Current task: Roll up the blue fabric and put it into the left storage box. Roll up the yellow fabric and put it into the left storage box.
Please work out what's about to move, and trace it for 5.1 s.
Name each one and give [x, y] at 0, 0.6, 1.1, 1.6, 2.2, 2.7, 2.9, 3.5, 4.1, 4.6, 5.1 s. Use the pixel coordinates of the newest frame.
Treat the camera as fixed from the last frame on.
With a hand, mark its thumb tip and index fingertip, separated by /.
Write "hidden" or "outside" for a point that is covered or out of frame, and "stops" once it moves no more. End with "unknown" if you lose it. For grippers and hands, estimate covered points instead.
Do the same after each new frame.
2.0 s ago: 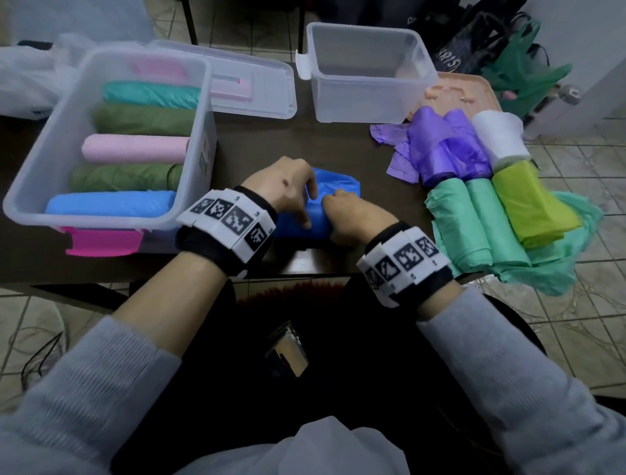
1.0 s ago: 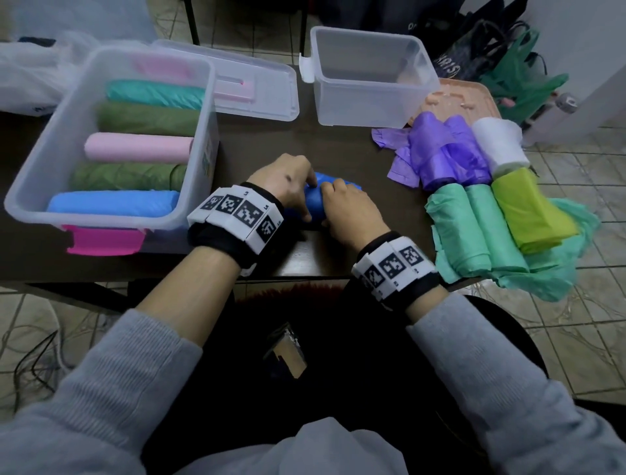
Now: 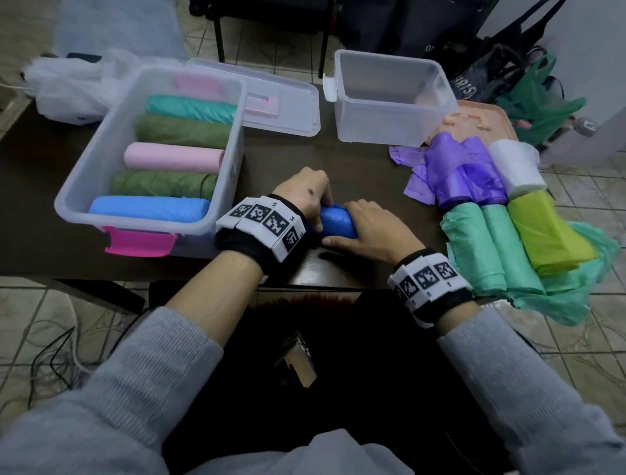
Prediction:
dark blue fabric roll: [336, 221] [281, 136] [149, 107] [163, 121] [161, 134] [163, 133] [169, 131] stops
yellow fabric roll: [547, 231] [547, 231] [547, 231] [547, 231] [547, 231] [547, 231] [547, 231] [547, 231] [529, 215] [495, 178] [384, 217]
left hand: [317, 232]/[331, 202] [232, 69]/[221, 44] [100, 73]/[109, 110] [137, 92]/[120, 115] [146, 108]/[105, 116] [151, 112]/[96, 110] [143, 104]/[102, 98] [393, 195]/[366, 171] [369, 235]/[356, 206] [368, 235]/[356, 205] [365, 242]/[354, 207]
right hand: [322, 239]/[343, 213] [282, 130]/[299, 159] [144, 113]/[178, 106] [159, 123]/[180, 96] [156, 109]/[178, 115] [160, 94]/[171, 95] [205, 93]/[213, 80] [460, 161]/[473, 146] [515, 229]/[544, 223] [489, 185]/[522, 171] [374, 209]/[406, 203]

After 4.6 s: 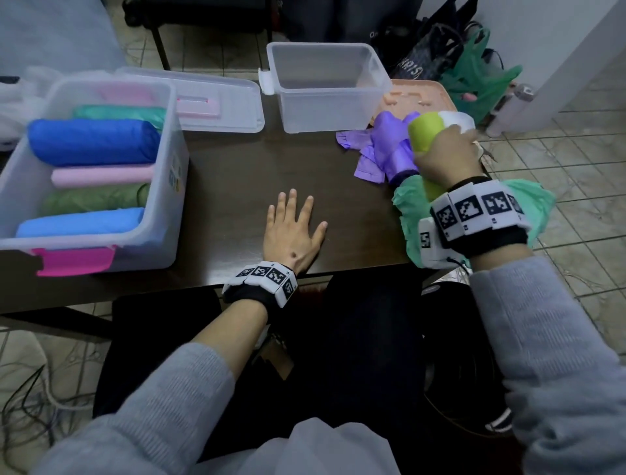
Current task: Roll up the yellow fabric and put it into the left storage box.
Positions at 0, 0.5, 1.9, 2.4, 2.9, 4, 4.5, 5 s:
yellow fabric roll: [429, 147] [337, 200] [295, 203] [285, 221] [283, 227] [285, 214] [286, 203] [287, 199]
left hand: [323, 220]/[309, 193] [321, 228]/[307, 195] [277, 137]/[273, 137] [298, 197]/[299, 181] [295, 208]/[300, 181] [289, 177]/[286, 187] [286, 225]/[283, 194] [281, 226]/[287, 203]
right hand: [428, 154]/[455, 137] [326, 194]/[357, 184] [310, 245]/[291, 218] [299, 249]/[293, 224] [293, 256]/[287, 225] [283, 230]/[290, 212] [284, 210]/[291, 204] [293, 215]/[297, 200]

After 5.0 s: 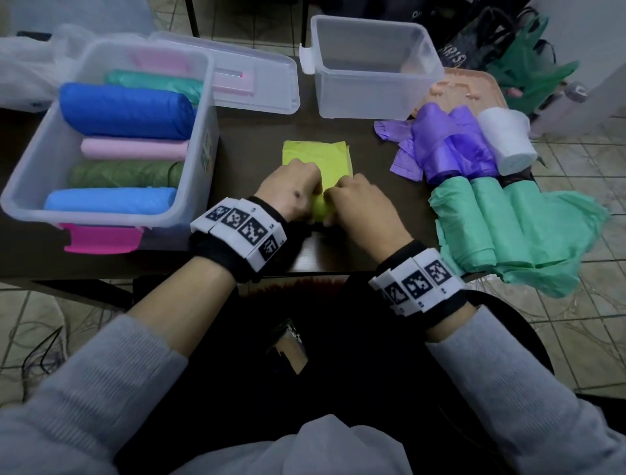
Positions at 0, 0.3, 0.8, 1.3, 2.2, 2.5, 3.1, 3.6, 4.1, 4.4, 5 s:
yellow fabric roll: [319, 191] [319, 186] [321, 181] [316, 199] [314, 211] [311, 205] [311, 194] [310, 196] [312, 202] [316, 195] [126, 89]
left hand: [310, 218]/[318, 194] [318, 204]/[320, 175] [301, 202]/[310, 173] [302, 220]/[310, 193] [296, 217]/[300, 192] [301, 220]/[310, 193] [300, 203]/[307, 180] [299, 205]/[307, 179] [295, 211]/[307, 184] [294, 203]/[315, 169] outside/[12, 141]
right hand: [325, 209]/[329, 193] [336, 186]/[327, 184] [333, 189]/[330, 183] [326, 212]/[325, 191] [322, 207]/[320, 188] [322, 208]/[320, 209] [312, 217]/[318, 188] [297, 220]/[318, 189] [300, 223]/[320, 194] [300, 212]/[320, 197] [106, 116]/[144, 102]

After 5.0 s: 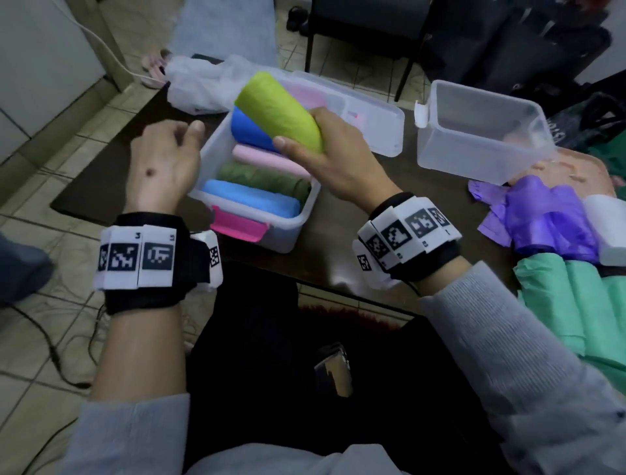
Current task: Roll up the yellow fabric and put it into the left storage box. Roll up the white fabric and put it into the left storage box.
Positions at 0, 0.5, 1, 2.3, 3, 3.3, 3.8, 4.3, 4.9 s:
yellow fabric roll: [281, 115] [255, 169] [249, 171] [241, 173] stops
white fabric roll: [607, 227] hidden hidden [612, 212] [615, 213] [617, 214] [517, 183] [437, 209] [425, 210]
left hand: [200, 121]/[201, 138] [223, 132]/[227, 160] [228, 143]/[218, 147] [474, 243]/[460, 210] [472, 249]/[454, 214] [472, 249]/[453, 214] [444, 252]/[434, 204] [431, 255]/[419, 178] [371, 168]/[360, 155]
right hand: [282, 136]/[303, 130] [244, 178]/[269, 157] [241, 177]/[263, 155] [618, 205]/outside unknown

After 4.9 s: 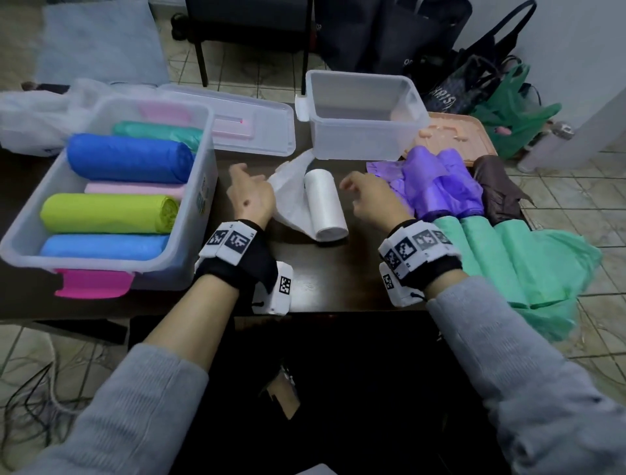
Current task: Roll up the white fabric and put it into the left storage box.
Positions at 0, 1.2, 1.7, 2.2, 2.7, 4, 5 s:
white fabric roll: [323, 204] [314, 240] [311, 248] [311, 255] [314, 254] [310, 238] [316, 256]
left hand: [255, 174]/[243, 163] [323, 217]/[336, 202] [323, 226]/[337, 205] [323, 231]/[337, 211] [322, 229]/[331, 205] [314, 225]/[315, 218] [308, 263]/[308, 252]
right hand: [360, 203]/[342, 187] [308, 274]/[313, 226] [313, 270]/[309, 242] [312, 276]/[310, 253] [313, 276]/[322, 242] [333, 245]/[324, 237] [328, 255]/[322, 239]

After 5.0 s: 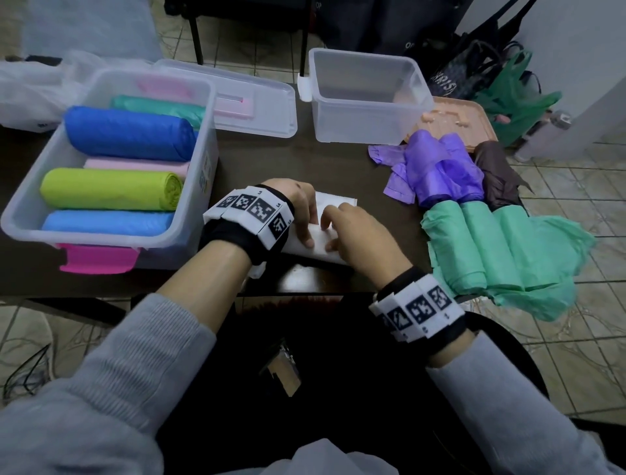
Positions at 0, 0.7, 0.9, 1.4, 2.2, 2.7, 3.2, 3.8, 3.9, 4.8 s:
white fabric roll: [319, 238] [321, 227] [321, 223] [321, 224] [318, 233] [312, 231] [296, 152] [87, 138] [92, 143] [100, 156]
left hand: [310, 244]/[311, 234] [310, 245]/[315, 214] [308, 239]/[317, 213] [314, 235]/[321, 218] [311, 225]/[313, 215] [309, 220]/[315, 214] [286, 125]/[277, 90] [30, 108]/[56, 147] [35, 105]/[61, 147] [82, 125]/[63, 157]
right hand: [331, 237]/[325, 221] [325, 240]/[319, 219] [328, 230]/[319, 216] [327, 245]/[328, 210] [317, 259]/[321, 219] [301, 242]/[320, 232] [279, 162]/[291, 179] [84, 150]/[96, 110] [93, 154]/[100, 113] [88, 142]/[111, 133]

